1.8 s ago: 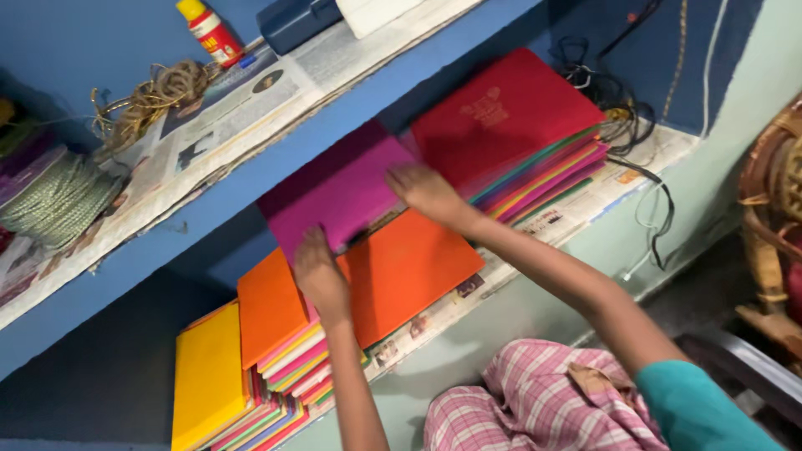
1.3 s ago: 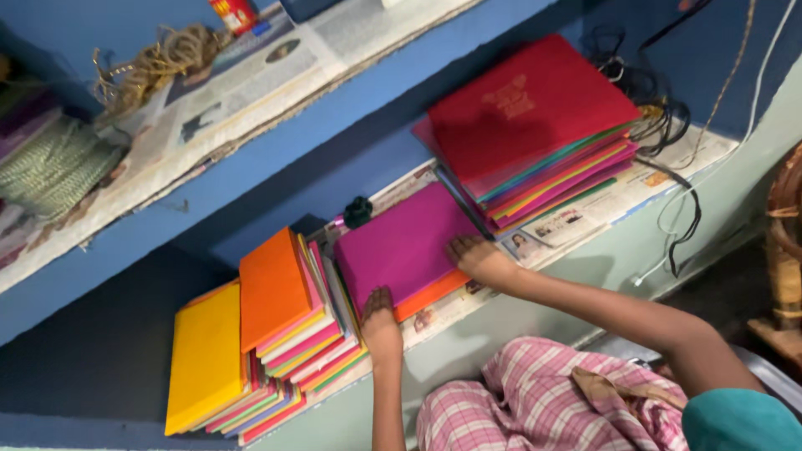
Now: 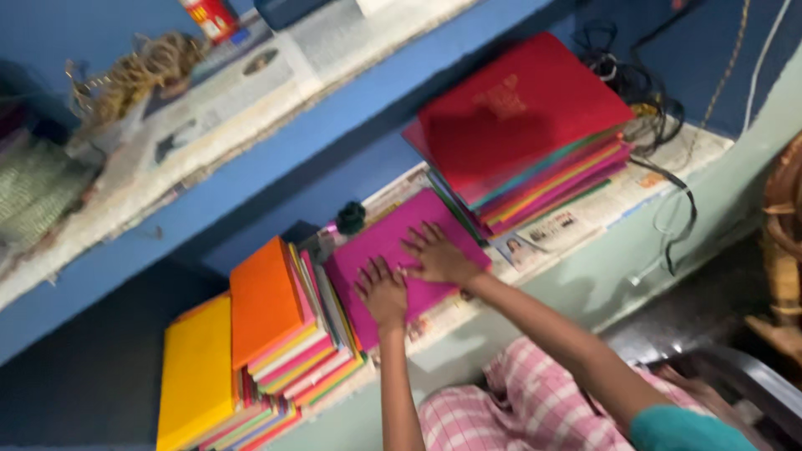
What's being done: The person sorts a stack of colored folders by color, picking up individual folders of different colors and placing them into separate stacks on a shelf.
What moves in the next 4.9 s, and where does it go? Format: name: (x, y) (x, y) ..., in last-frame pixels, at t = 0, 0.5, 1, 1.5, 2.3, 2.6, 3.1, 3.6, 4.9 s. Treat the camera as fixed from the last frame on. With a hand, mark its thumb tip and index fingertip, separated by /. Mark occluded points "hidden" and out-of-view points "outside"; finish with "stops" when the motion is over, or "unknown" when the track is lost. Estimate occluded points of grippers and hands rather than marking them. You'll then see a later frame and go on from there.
magenta folder: (403, 263) (401, 265) (394, 259) (433, 264) (433, 264) (433, 264) (433, 264) (433, 264) hidden
red folder with gold print: (520, 118) (520, 118) (520, 118) (517, 117) (453, 179) (419, 292) (323, 183) (394, 252) (399, 257)
left hand: (398, 267)/(376, 256) (388, 275)/(367, 260) (375, 254)/(350, 247) (479, 187)/(470, 165) (350, 209)/(355, 197) (266, 273)/(258, 265) (253, 247)/(250, 249) (351, 319)/(348, 309) (387, 265)/(368, 252)
right hand: (405, 274)/(401, 241) (421, 273)/(423, 242) (407, 241)/(410, 213) (572, 153)/(561, 137) (528, 166)/(504, 156) (463, 179)/(460, 172) (415, 152)/(393, 140) (468, 255)/(450, 239) (409, 266)/(405, 237)

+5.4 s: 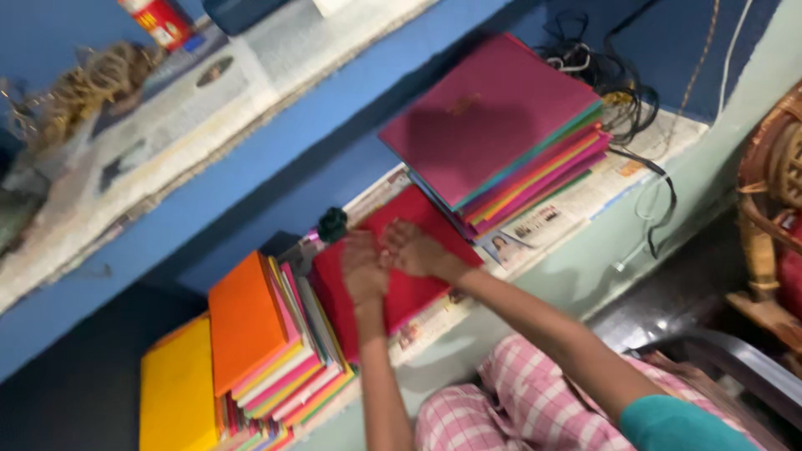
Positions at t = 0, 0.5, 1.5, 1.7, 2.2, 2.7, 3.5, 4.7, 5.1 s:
red folder with gold print: (391, 261) (386, 251) (384, 276) (384, 276) (384, 276) (384, 276) (384, 276) (384, 276) hidden
maroon folder with gold print: (489, 115) (489, 115) (489, 115) (489, 115) (489, 117) (475, 113) (405, 336) (373, 258) (376, 261)
left hand: (384, 254)/(359, 238) (334, 245)/(301, 251) (374, 363)/(341, 352) (364, 414)/(353, 387) (442, 205)/(429, 202) (434, 187)/(436, 169) (251, 349)/(269, 321) (344, 350)/(346, 355) (346, 358)/(342, 352)
right hand: (390, 257)/(388, 230) (386, 235)/(405, 200) (491, 308)/(491, 262) (539, 277)/(513, 257) (502, 178)/(502, 149) (543, 121)/(520, 110) (444, 252)/(413, 246) (442, 265)/(423, 254) (454, 272)/(435, 258)

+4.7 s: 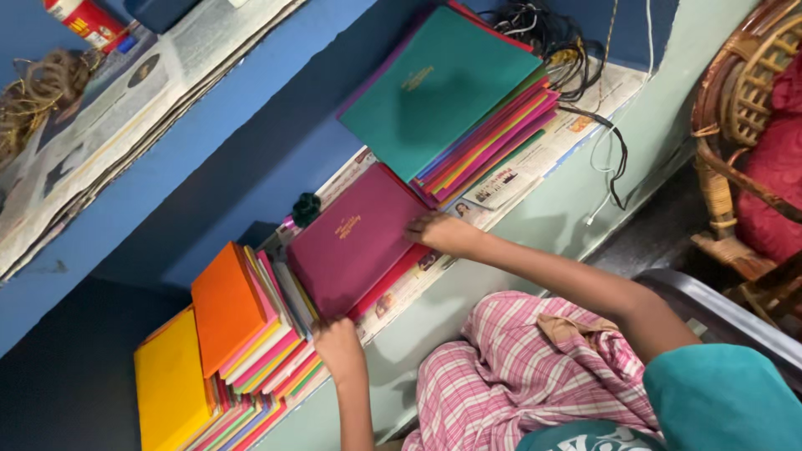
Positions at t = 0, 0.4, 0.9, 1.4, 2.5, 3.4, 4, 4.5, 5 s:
maroon folder with gold print: (357, 238) (359, 240) (367, 234) (374, 240) (375, 243) (357, 230) (363, 263) stops
teal folder with gold print: (439, 91) (439, 91) (439, 91) (439, 91) (439, 91) (439, 91) (449, 91) (441, 95) (454, 111)
left hand: (341, 326)/(342, 331) (341, 332)/(338, 328) (364, 284)/(351, 280) (360, 269)/(337, 261) (374, 276)/(371, 279) (360, 288)/(326, 291) (427, 170)/(420, 150) (410, 177)/(409, 161) (412, 188)/(411, 161)
right hand: (425, 241)/(407, 232) (436, 246)/(417, 235) (401, 250)/(390, 236) (387, 253)/(385, 222) (380, 253)/(371, 229) (430, 255)/(424, 219) (510, 133)/(473, 108) (504, 111)/(474, 97) (516, 128)/(492, 108)

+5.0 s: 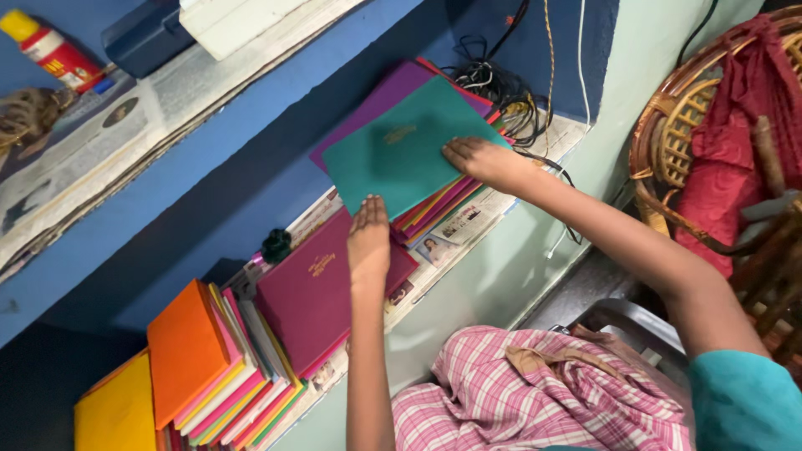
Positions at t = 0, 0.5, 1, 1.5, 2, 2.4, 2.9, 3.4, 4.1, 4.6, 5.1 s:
teal folder with gold print: (411, 148) (416, 280) (320, 300) (321, 269) (325, 270) (334, 269) (332, 272) (340, 271) (332, 271) (329, 262) (333, 261)
left hand: (374, 220)/(373, 194) (374, 375)/(374, 360) (215, 343)/(206, 347) (311, 353)/(303, 341) (314, 355)/(304, 344) (324, 360)/(310, 340) (330, 293)/(310, 276) (333, 282)/(315, 271) (341, 353)/(332, 330) (333, 329)/(326, 309) (335, 328)/(325, 307)
right hand: (470, 163)/(448, 145) (496, 289)/(478, 291) (350, 229)/(352, 224) (392, 270)/(374, 260) (402, 278)/(382, 268) (404, 281)/(386, 269) (365, 286)/(363, 257) (356, 312)/(344, 283) (395, 301)/(376, 284) (384, 291)/(364, 267) (383, 292)/(366, 272)

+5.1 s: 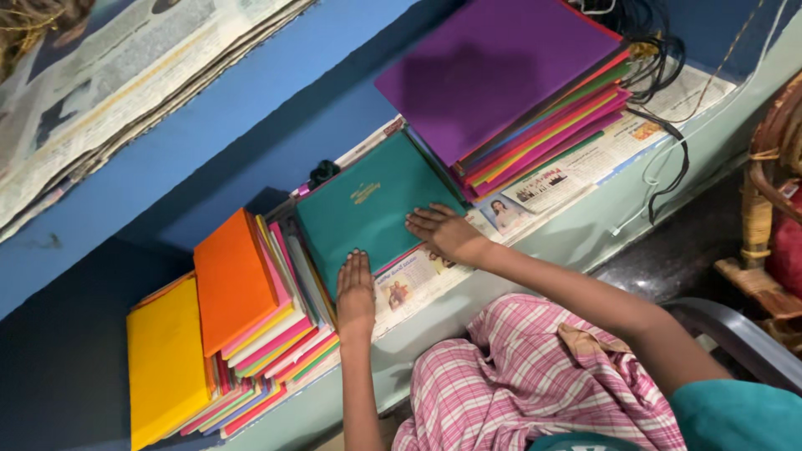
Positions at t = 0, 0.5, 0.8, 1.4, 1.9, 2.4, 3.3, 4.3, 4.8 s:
teal folder with gold print: (376, 207) (373, 203) (366, 203) (377, 211) (361, 198) (369, 201) (390, 285) stops
purple folder: (495, 73) (495, 73) (495, 73) (495, 73) (495, 73) (495, 73) (491, 54) (488, 76) (486, 99)
left hand: (370, 277)/(361, 253) (359, 276)/(358, 246) (357, 280)/(351, 254) (386, 253)/(369, 231) (341, 241)/(310, 236) (348, 233)/(321, 226) (435, 155)/(421, 120) (403, 163)/(410, 145) (421, 161)/(429, 129)
right hand: (424, 246)/(408, 223) (414, 246)/(383, 233) (411, 244)/(379, 230) (381, 241)/(377, 210) (398, 203)/(404, 169) (387, 220)/(386, 189) (501, 97)/(500, 60) (554, 96)/(526, 80) (536, 126)/(507, 103)

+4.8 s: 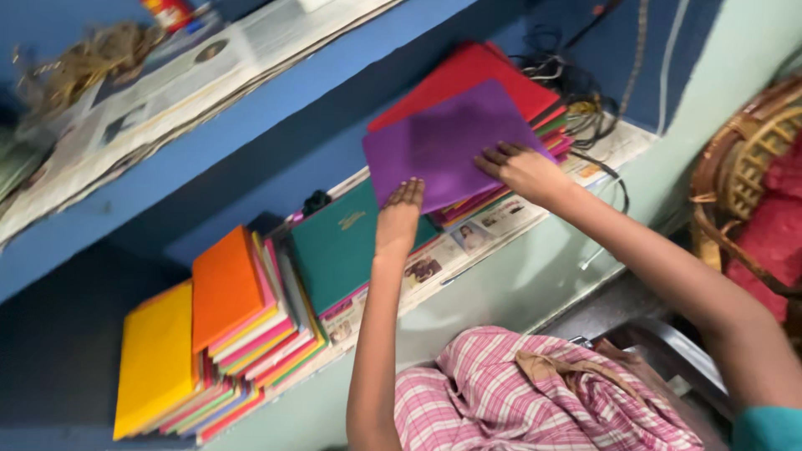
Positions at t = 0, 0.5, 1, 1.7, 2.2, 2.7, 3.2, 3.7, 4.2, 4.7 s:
purple folder: (451, 148) (433, 357) (314, 177) (357, 239) (355, 235) (353, 243) (359, 242) (377, 248) (381, 262) (371, 245)
left hand: (408, 203)/(415, 177) (351, 385)/(379, 356) (233, 225)/(236, 207) (335, 296)/(330, 294) (328, 304)/(310, 289) (356, 324)/(363, 317) (338, 271)/(321, 266) (365, 245)/(360, 228) (361, 237)/(361, 226) (314, 249)/(299, 245)
right hand: (501, 173)/(476, 155) (510, 324)/(484, 326) (338, 150)/(325, 143) (409, 252)/(391, 241) (409, 257)/(389, 243) (394, 260)/(395, 239) (378, 253)/(384, 222) (366, 238)/(364, 219) (348, 248)/(343, 230) (438, 270)/(435, 260)

